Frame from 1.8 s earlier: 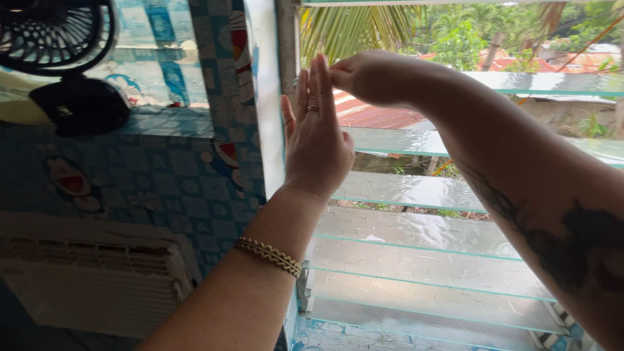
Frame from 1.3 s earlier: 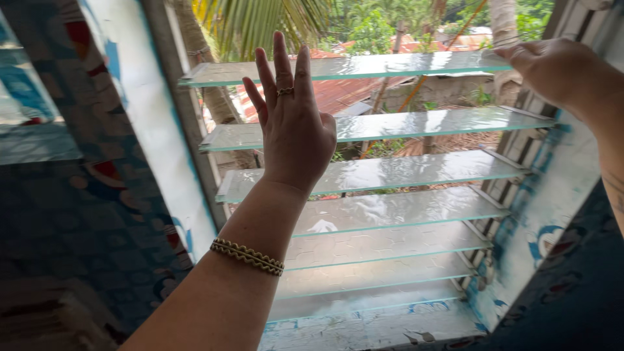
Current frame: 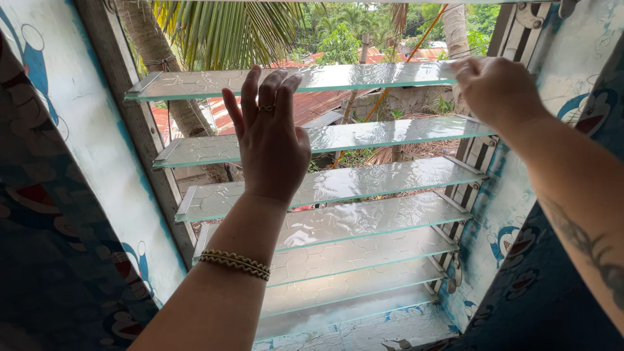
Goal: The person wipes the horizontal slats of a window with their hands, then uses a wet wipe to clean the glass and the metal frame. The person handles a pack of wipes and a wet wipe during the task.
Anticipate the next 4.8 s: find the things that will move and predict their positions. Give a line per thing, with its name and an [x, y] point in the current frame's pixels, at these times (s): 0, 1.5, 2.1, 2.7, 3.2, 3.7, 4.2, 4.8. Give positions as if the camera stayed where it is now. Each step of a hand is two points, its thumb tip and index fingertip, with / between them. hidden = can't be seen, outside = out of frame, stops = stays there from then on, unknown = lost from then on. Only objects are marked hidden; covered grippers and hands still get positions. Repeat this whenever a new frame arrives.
crumpled white wet wipe: [452, 69] [421, 88] [320, 90] [307, 76] [191, 86] [71, 153] outside outside
left hand: [291, 127]/[294, 78] [288, 130]/[289, 73] [285, 136]/[304, 59] [185, 174]/[146, 88] [44, 244]/[2, 139] outside outside outside
right hand: [459, 65]/[459, 70] [406, 65]/[390, 56] [324, 74]/[299, 67] [310, 67]/[296, 56] [196, 79]/[189, 73] [87, 158]/[53, 150] outside outside

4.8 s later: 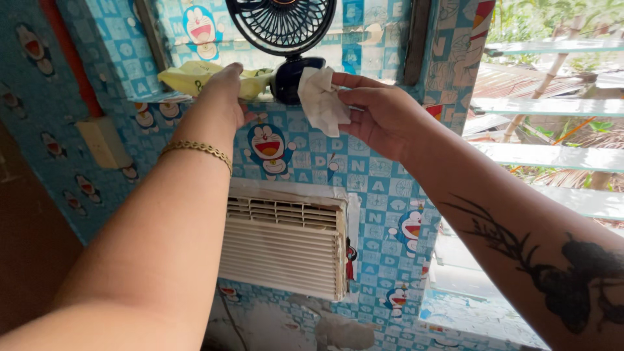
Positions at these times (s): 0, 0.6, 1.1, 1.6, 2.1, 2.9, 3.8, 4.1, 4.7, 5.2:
crumpled white wet wipe: [322, 99] [343, 110] [509, 96] outside hidden hidden hidden hidden hidden hidden
yellow pack of wipes: [207, 80] [186, 85] [433, 108] outside outside outside outside hidden hidden hidden
left hand: [236, 65]/[233, 84] [206, 102]/[198, 104] [429, 148]/[433, 127] outside outside outside outside unknown
right hand: [345, 90]/[330, 77] [369, 102]/[354, 90] [533, 92]/[530, 82] outside outside outside unknown

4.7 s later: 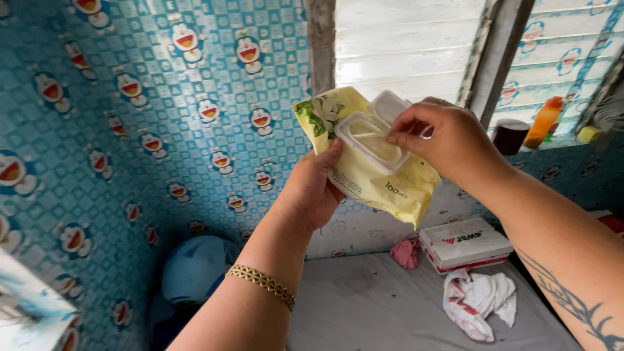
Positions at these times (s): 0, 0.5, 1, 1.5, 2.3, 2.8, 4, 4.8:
yellow pack of wipes: [369, 156] [406, 158] [395, 141] [391, 102] [428, 77] [456, 85] [506, 128] [491, 126]
fresh white wet wipe: hidden hidden [412, 120] [406, 91] [453, 50] [499, 54] [533, 172] [481, 193]
left hand: [336, 140]/[353, 136] [389, 145]/[399, 142] [390, 126]/[398, 129] [382, 82]/[392, 85] [416, 62]/[424, 64] [436, 78]/[438, 81] [491, 106]/[497, 116] [485, 131]/[475, 135]
right hand: [389, 142]/[394, 130] [414, 149]/[431, 143] [404, 135]/[408, 122] [424, 82]/[420, 88] [488, 30]/[476, 32] [557, 30]/[545, 26] [527, 123]/[531, 131] [492, 166]/[489, 169]

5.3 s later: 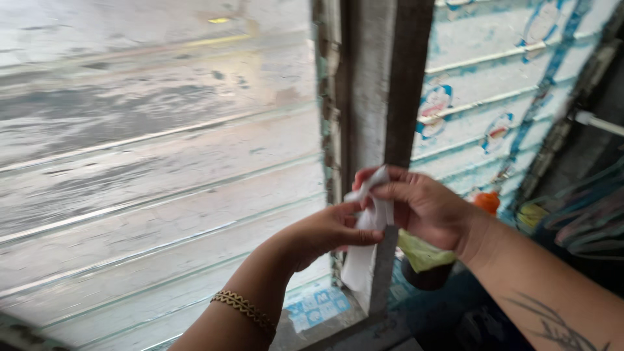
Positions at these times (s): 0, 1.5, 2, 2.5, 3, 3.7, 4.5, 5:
fresh white wet wipe: [369, 229] outside outside outside outside outside [341, 243] [424, 205]
frosted glass louver slats: [156, 34] [156, 34] outside outside outside hidden hidden hidden
left hand: [378, 235]/[378, 223] outside outside unknown

